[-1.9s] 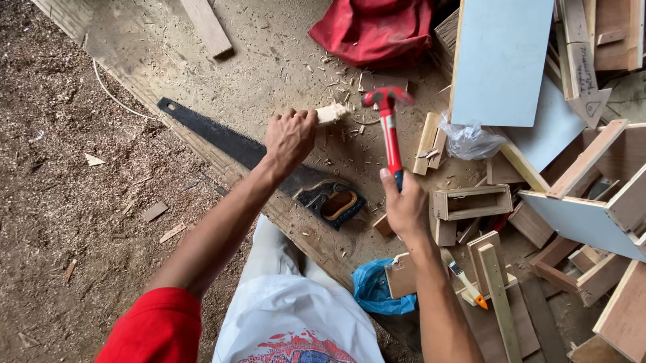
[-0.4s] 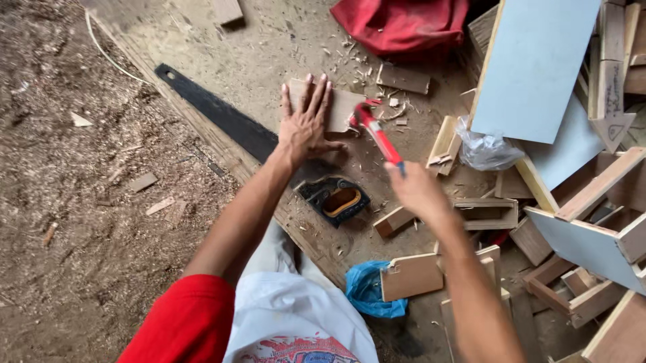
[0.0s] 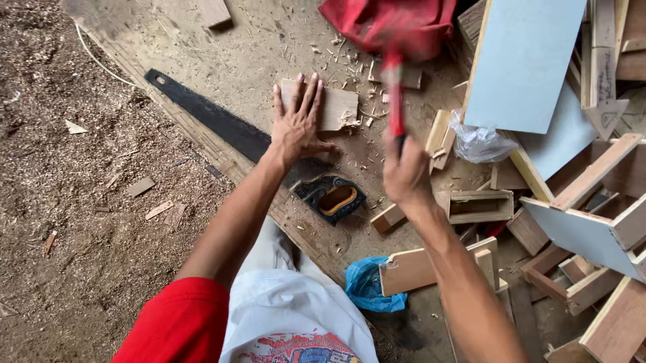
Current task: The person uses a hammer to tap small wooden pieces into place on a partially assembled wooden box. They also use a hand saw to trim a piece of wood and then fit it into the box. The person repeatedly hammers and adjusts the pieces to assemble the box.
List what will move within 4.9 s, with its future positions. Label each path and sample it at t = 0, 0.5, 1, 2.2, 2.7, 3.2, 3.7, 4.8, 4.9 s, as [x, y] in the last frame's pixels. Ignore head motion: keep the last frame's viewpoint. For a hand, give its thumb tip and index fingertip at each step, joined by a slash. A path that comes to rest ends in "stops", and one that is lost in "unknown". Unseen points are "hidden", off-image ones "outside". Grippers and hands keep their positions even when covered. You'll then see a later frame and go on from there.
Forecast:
red claw hammer: [396, 109] [414, 97] [424, 116] [465, 107] [461, 128] [408, 149] [400, 150] [429, 143] [389, 162]
small plywood piece with splintered end: [323, 106] [328, 111] [336, 120] [341, 115] [342, 114] [343, 118] [340, 107] [346, 108] [341, 109]
left hand: [335, 156]/[319, 81] [341, 155]/[321, 82] [339, 167]/[333, 87] [341, 114]/[335, 80] [341, 112]/[332, 78] [341, 114]/[334, 82] [343, 112]/[333, 80] stops
right hand: [391, 128]/[387, 143] [400, 134]/[398, 154] [412, 152]/[416, 175] [444, 141]/[446, 163] [447, 158]/[446, 165] [410, 179]/[417, 189] [402, 183]/[409, 190] [404, 170]/[407, 182] [378, 178]/[386, 187]

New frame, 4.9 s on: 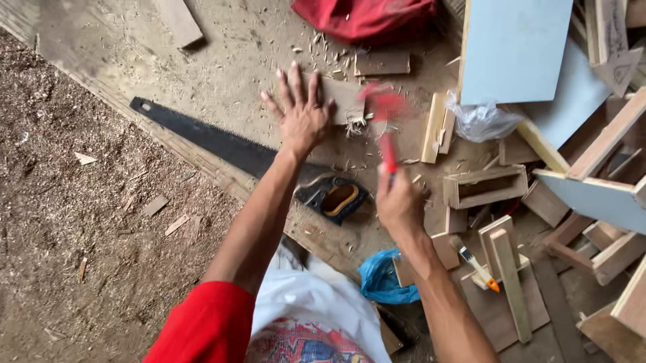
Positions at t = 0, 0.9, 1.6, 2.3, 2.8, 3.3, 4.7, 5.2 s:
red claw hammer: [388, 149] [436, 123] [381, 161] [385, 144] [386, 163] [376, 160] [390, 191] [393, 184]
small plywood piece with splintered end: [332, 100] [335, 95] [334, 93] [333, 91] [343, 93] [336, 93] [334, 110] [328, 116]
left hand: [335, 99]/[318, 69] [332, 100]/[315, 69] [333, 92]/[315, 61] [333, 95]/[316, 65] [333, 97]/[315, 65] [334, 92]/[317, 62] [336, 121]/[306, 119] [314, 117]/[303, 121]
right hand: [378, 169]/[389, 175] [411, 161]/[413, 165] [377, 167]/[385, 171] [389, 174]/[400, 180] [378, 185]/[388, 191] [377, 175]/[382, 179] [380, 207]/[389, 211] [376, 208]/[385, 192]

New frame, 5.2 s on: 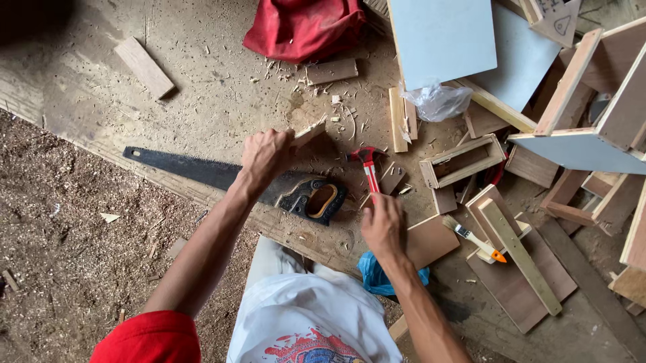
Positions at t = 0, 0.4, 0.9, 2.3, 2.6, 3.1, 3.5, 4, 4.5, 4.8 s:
hand saw with black and orange handle: [224, 176] [224, 178] [323, 220] [256, 201] [253, 185] [286, 200] [268, 186] [274, 214] [272, 176] [298, 196]
small plywood piece with splintered end: [305, 136] [305, 138] [195, 151] [231, 170] [231, 167] [242, 170] [243, 166] [248, 178] [256, 170] [254, 171]
left hand: [292, 139]/[283, 145] [293, 149]/[288, 128] [178, 147]/[167, 152] [227, 167]/[208, 159] [232, 170]/[212, 160] [239, 174]/[216, 164] [240, 174]/[219, 166] [241, 170]/[221, 158] [247, 172]/[230, 162] [250, 174]/[230, 159]
right hand: [367, 211]/[372, 194] [325, 222]/[316, 207] [374, 244]/[376, 237] [314, 246]/[322, 234] [312, 239]/[323, 229] [346, 254]/[361, 250] [333, 254]/[342, 246] [321, 255]/[328, 235] [315, 237]/[326, 231] [336, 247]/[341, 236]

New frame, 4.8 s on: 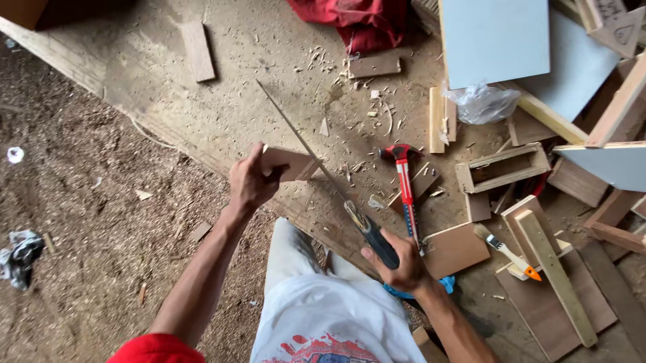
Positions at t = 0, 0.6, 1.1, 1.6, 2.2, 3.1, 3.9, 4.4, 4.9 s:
hand saw with black and orange handle: [333, 184] [311, 142] [315, 148] [317, 157] [351, 211] [360, 190] [353, 146] stops
small plywood piece with splintered end: [289, 163] [297, 165] [297, 164] [294, 161] [296, 169] [300, 154] [320, 172] [311, 181] [312, 174]
left hand: [284, 166]/[268, 149] [292, 166]/[275, 156] [292, 165]/[276, 153] [290, 160]/[272, 149] [292, 161]/[275, 150] [294, 154]/[277, 135] [305, 174]/[282, 148] [297, 193]/[291, 186] [301, 181]/[295, 179]
right hand: [362, 244]/[369, 234] [338, 221]/[348, 218] [344, 228]/[356, 227] [355, 237]/[364, 232] [381, 268]/[386, 262] [390, 264]/[393, 257] [407, 207]/[410, 208] [421, 203]/[427, 206] [393, 208]/[400, 205]

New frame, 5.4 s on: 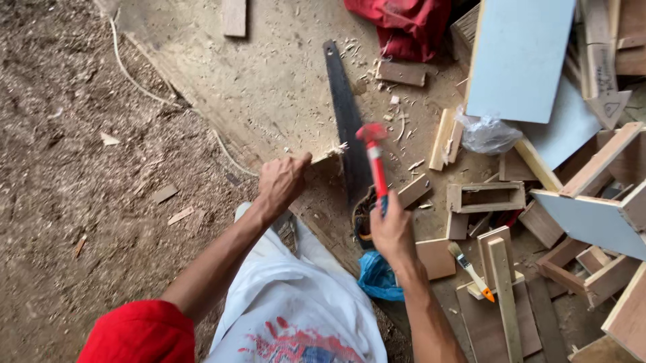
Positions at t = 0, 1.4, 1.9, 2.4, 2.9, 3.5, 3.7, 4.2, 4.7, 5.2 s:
red claw hammer: [378, 177] [392, 168] [343, 169] [339, 189] [345, 164] [330, 161] [349, 143] [326, 172] [339, 170] [353, 163]
small plywood piece with splintered end: [317, 159] [312, 160] [290, 154] [273, 131] [298, 119] [293, 124] [286, 124] [274, 133] [294, 136] [296, 160]
left hand: [284, 158]/[297, 150] [293, 162]/[300, 161] [277, 158]/[272, 155] [261, 133]/[253, 108] [294, 121]/[285, 111] [292, 125]/[278, 114] [280, 130]/[269, 121] [264, 133]/[251, 113] [277, 140]/[278, 133] [295, 166]/[296, 165]
right hand: [375, 205]/[380, 203] [378, 199]/[382, 197] [343, 193]/[349, 195] [341, 213]/[345, 221] [337, 188]/[334, 195] [320, 180]/[322, 188] [333, 177]/[330, 187] [314, 186]/[321, 191] [334, 195]/[337, 197] [351, 187]/[346, 185]

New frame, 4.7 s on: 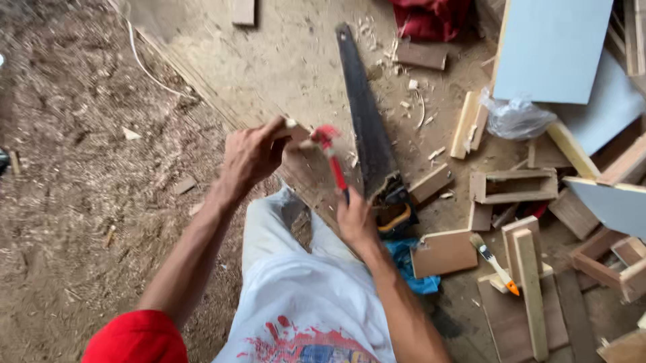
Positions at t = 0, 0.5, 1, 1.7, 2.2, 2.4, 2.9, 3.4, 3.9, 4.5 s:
red claw hammer: [338, 173] [350, 169] [352, 167] [351, 173] [345, 167] [341, 163] [352, 164] [345, 177] [344, 182] [371, 161]
small plywood piece with splintered end: [296, 134] [298, 158] [296, 158] [298, 163] [299, 158] [298, 160] [300, 158] [299, 157] [299, 166] [292, 162]
left hand: [278, 138]/[279, 132] [297, 166]/[298, 164] [291, 171]/[297, 164] [297, 169]/[302, 164] [297, 167]/[302, 162] [297, 170]/[303, 164] [298, 166]/[299, 162] [297, 169]/[298, 166] [296, 170]/[300, 165] [285, 165]/[287, 153]
right hand: [339, 195]/[342, 196] [354, 188]/[351, 185] [355, 180]/[368, 182] [355, 186]/[366, 184] [351, 185]/[359, 186] [344, 178]/[356, 178] [354, 182]/[364, 183] [344, 189]/[350, 191] [345, 190]/[355, 193] [371, 176]/[380, 183]

